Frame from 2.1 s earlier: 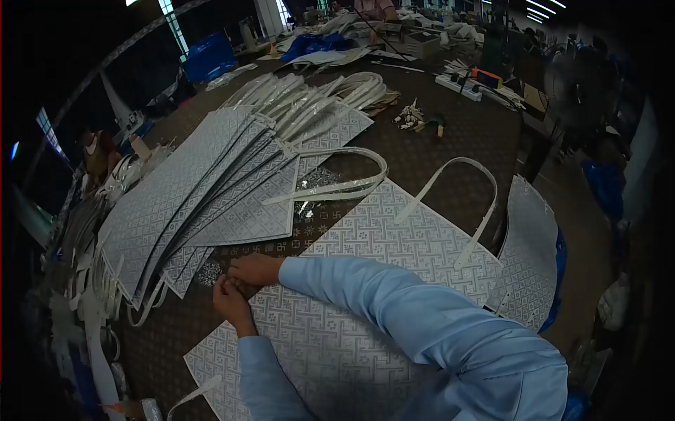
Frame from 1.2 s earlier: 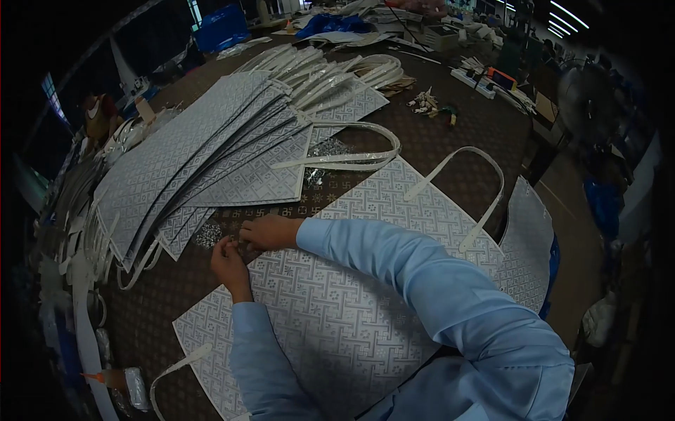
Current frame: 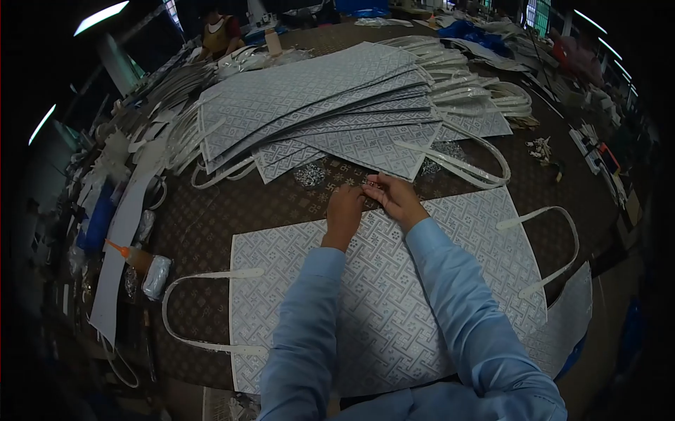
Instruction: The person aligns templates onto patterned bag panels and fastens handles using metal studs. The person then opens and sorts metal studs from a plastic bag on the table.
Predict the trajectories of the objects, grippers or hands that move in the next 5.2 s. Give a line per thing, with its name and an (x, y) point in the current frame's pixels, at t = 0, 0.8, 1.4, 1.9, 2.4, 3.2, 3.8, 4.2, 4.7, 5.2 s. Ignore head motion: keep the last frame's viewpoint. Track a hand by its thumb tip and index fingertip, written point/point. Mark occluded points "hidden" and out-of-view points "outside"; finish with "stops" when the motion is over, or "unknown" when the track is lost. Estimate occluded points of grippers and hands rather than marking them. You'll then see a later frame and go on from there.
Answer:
patterned bag panel with handles: (385, 289) (385, 289) (385, 289) (385, 289) (385, 289) (385, 289) (365, 288) (396, 274) (382, 271) (382, 282)
left hand: (364, 200)/(363, 192) (349, 193)/(348, 191) (353, 176)/(354, 174) (361, 184)/(360, 172) (362, 186)/(365, 179) (277, 280)/(278, 276) (237, 380)/(230, 356) (407, 363)/(390, 343) (368, 348)/(359, 331) (339, 348)/(332, 334)
right hand: (379, 175)/(372, 176) (381, 171)/(374, 173) (408, 184)/(398, 185) (400, 175)/(384, 179) (395, 179)/(384, 177) (386, 189)/(378, 184) (385, 183)/(374, 178) (513, 165)/(506, 146) (358, 302)/(351, 310) (340, 316)/(341, 332)

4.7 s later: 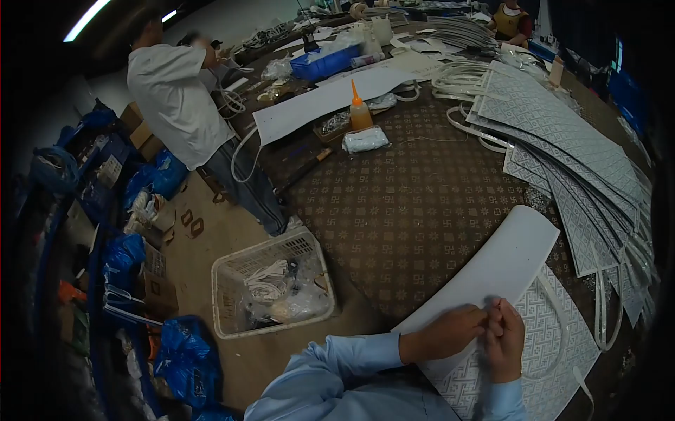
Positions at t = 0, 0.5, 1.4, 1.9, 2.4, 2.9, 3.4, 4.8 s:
patterned bag panel with handles: (496, 310) (489, 316) (480, 316) (471, 319) (471, 313) (470, 317) (483, 319) (477, 319)
small metal stud: hidden hidden (454, 302) (466, 311) (463, 302) (459, 304) hidden (465, 305)
left hand: (480, 337)/(488, 321) (473, 317)/(484, 304) (450, 301)/(452, 298) (461, 311)/(462, 308) (457, 305)/(458, 302) (453, 304)/(455, 300) (459, 303)/(453, 275) (485, 366)/(495, 353)
right hand: (512, 303)/(502, 304) (494, 300)/(482, 310) (496, 288)/(487, 299) (516, 293)/(507, 294) (480, 340)/(469, 342) (481, 325)/(468, 323) (479, 330)/(464, 325) (525, 340)/(488, 335)

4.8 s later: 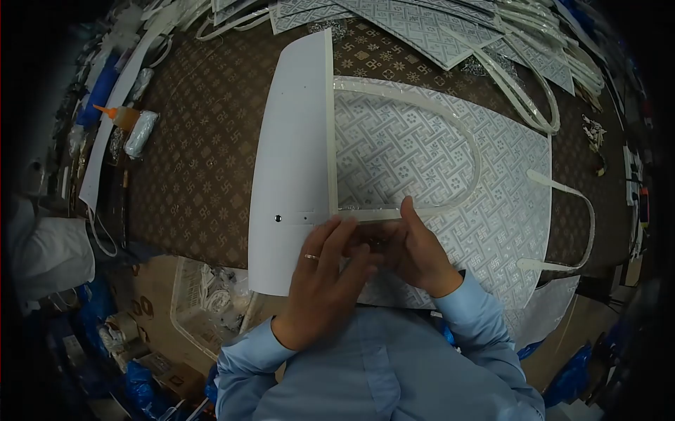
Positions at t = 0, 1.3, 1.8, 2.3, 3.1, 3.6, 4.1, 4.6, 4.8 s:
patterned bag panel with handles: (369, 184) (345, 180) (357, 179) (358, 176) (358, 180) (363, 178) (360, 173) (365, 175) (369, 178)
small metal stud: hidden (247, 220) (294, 226) (302, 221) (300, 227) (303, 226) (305, 226) (312, 220) (315, 217)
left hand: (368, 270)/(365, 250) (246, 232)/(244, 218) (286, 232)/(285, 218) (300, 235)/(300, 222) (301, 237)/(295, 231) (307, 237)/(286, 187) (304, 231)/(261, 159) (304, 232)/(263, 161) (315, 231)/(271, 156)
right hand: (409, 196)/(350, 224) (339, 210)/(331, 210) (329, 219)/(323, 225) (327, 229)/(322, 233) (324, 238)/(312, 237) (325, 236)/(315, 243) (330, 230)/(321, 233) (323, 237)/(323, 250) (347, 207)/(332, 223)

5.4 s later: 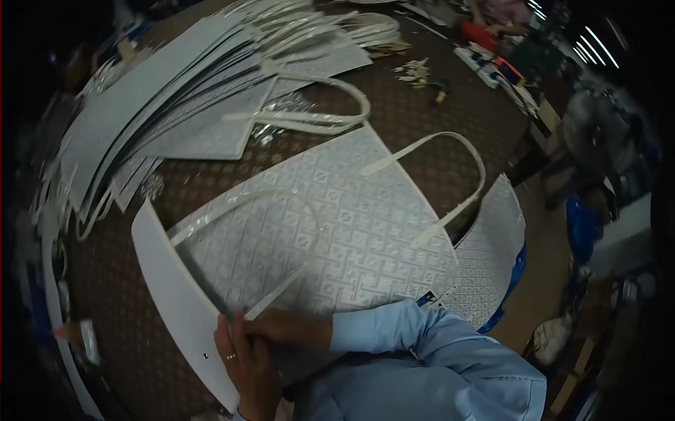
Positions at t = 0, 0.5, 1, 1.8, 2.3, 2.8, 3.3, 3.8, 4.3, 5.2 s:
patterned bag panel with handles: (280, 274) (304, 261) (231, 296) (240, 299) (233, 288) (236, 290) (239, 283) (233, 290) (234, 288) (231, 293)
small metal stud: hidden hidden (148, 314) (156, 252) (165, 258) hidden hidden hidden (159, 251) (159, 251)
left hand: (261, 348)/(256, 337) (261, 342)/(260, 335) (141, 320)/(140, 310) (150, 259)/(149, 253) (157, 264)/(155, 255) (161, 260)/(145, 243) (168, 272)/(155, 256) (179, 254)/(173, 246) (135, 271)/(135, 269) (150, 277)/(147, 269)
right hand: (239, 323)/(238, 338) (248, 328)/(243, 341) (229, 312)/(227, 320) (163, 253)/(177, 277) (166, 253)/(167, 267) (168, 258)/(172, 275) (174, 200)/(185, 249) (164, 205)/(160, 253) (159, 259)/(165, 272) (164, 263)/(162, 268)

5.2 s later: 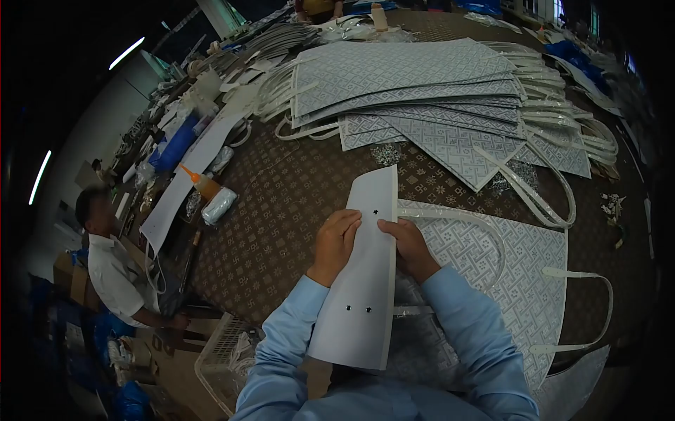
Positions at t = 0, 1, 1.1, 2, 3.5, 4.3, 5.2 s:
patterned bag panel with handles: (411, 284) (407, 293) (396, 298) (387, 281) (505, 327) (411, 289) (399, 275)
left hand: (358, 222)/(359, 214) (333, 357)/(331, 308) (336, 356)/(334, 321) (306, 302)/(285, 275) (576, 359)/(582, 348) (416, 313)/(426, 316) (425, 314)/(428, 322)
right hand: (381, 223)/(372, 224) (368, 212)/(361, 230) (346, 213)/(351, 231) (468, 259)/(461, 253) (575, 380)/(576, 371) (441, 330)/(436, 325) (433, 317)/(443, 315)

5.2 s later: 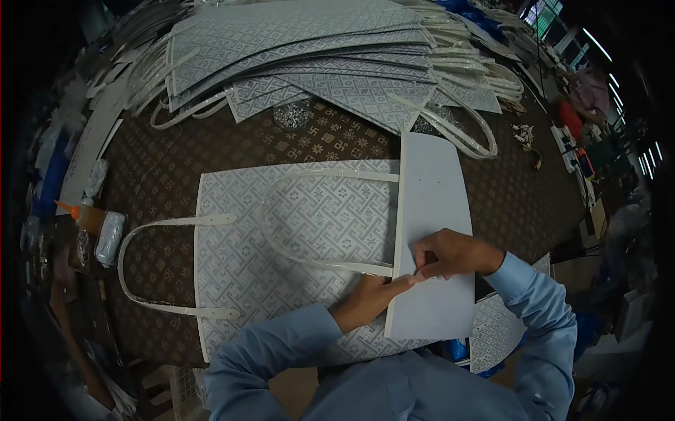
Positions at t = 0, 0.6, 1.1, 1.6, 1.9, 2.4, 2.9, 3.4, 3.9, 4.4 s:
small metal stud: hidden hidden hidden (436, 258) (432, 278) stops
left hand: (410, 278)/(412, 283) (412, 279)/(416, 274) (413, 278)/(417, 278) (409, 271)/(416, 265) (407, 273)/(414, 267) (406, 274)/(413, 267) (405, 271)/(413, 267) (405, 274)/(413, 272) (379, 302)/(377, 303) (371, 148)/(370, 153)
right hand: (422, 277)/(429, 271) (338, 132)/(336, 129) (359, 125)/(360, 123) (447, 261)/(446, 260) (442, 277)/(443, 276) (438, 275)/(445, 271) (437, 283)/(446, 277) (435, 263)/(448, 256) (340, 138)/(339, 132) (353, 108)/(353, 111)

